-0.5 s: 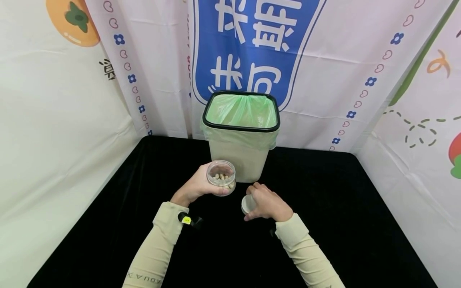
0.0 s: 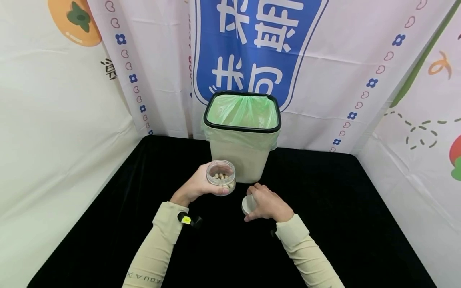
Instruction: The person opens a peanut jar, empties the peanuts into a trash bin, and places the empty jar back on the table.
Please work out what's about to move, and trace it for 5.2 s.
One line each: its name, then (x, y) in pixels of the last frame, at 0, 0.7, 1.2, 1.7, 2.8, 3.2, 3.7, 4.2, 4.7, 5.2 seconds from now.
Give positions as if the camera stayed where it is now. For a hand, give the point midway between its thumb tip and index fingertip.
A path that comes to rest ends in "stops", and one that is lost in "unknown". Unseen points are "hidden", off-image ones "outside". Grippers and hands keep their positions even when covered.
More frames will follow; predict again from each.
clear plastic jar: (221, 177) (220, 176) (218, 174) (217, 173) (192, 163) (187, 151) (181, 142) (181, 131) (181, 119) (184, 108)
peanuts: (221, 178) (220, 177) (218, 175) (217, 174) (192, 165) (188, 155) (183, 147) hidden hidden hidden
left hand: (224, 178) (223, 178) (222, 176) (221, 174) (195, 162) (192, 152) (186, 140) (186, 130) (185, 118) (188, 110)
right hand: (240, 207) (238, 205) (242, 197) (254, 185) (279, 140) (277, 128) stops

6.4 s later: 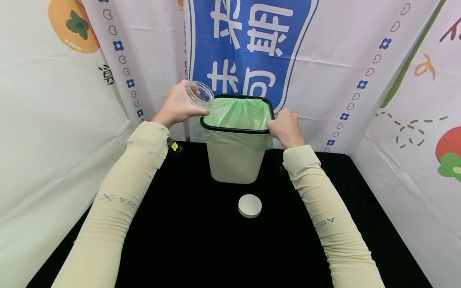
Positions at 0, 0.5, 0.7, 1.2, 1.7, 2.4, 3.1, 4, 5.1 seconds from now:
clear plastic jar: (198, 96) (205, 96) (207, 95) (212, 97) (215, 98) (216, 96) stops
left hand: (197, 102) (201, 100) (203, 99) (206, 98) (206, 99) (205, 92) (209, 85) (207, 90) (213, 90)

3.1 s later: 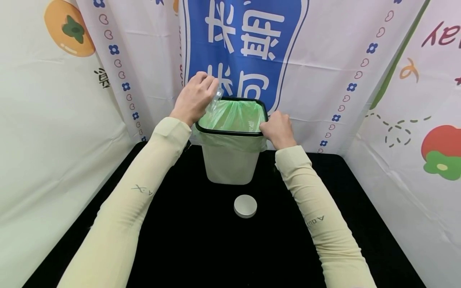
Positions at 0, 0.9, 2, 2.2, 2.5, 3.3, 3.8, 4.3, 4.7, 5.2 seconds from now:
clear plastic jar: (213, 98) (213, 98) (215, 98) (215, 97) (214, 96) (211, 96) (207, 96) (204, 94) (201, 93) (198, 96)
left hand: (204, 87) (202, 92) (207, 93) (207, 91) (207, 91) (199, 90) (199, 97) (199, 96) (199, 96) (198, 101)

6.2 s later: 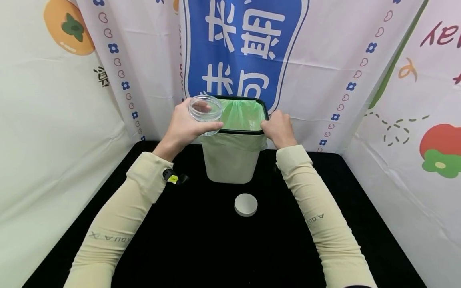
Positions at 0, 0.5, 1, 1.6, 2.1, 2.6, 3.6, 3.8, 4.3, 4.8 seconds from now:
clear plastic jar: (205, 114) (212, 129) (213, 145) (212, 159) (214, 168) (213, 175) (216, 186) (216, 187) (218, 190) (219, 192)
left hand: (209, 115) (215, 130) (217, 145) (215, 159) (217, 169) (216, 175) (218, 185) (218, 186) (218, 189) (219, 191)

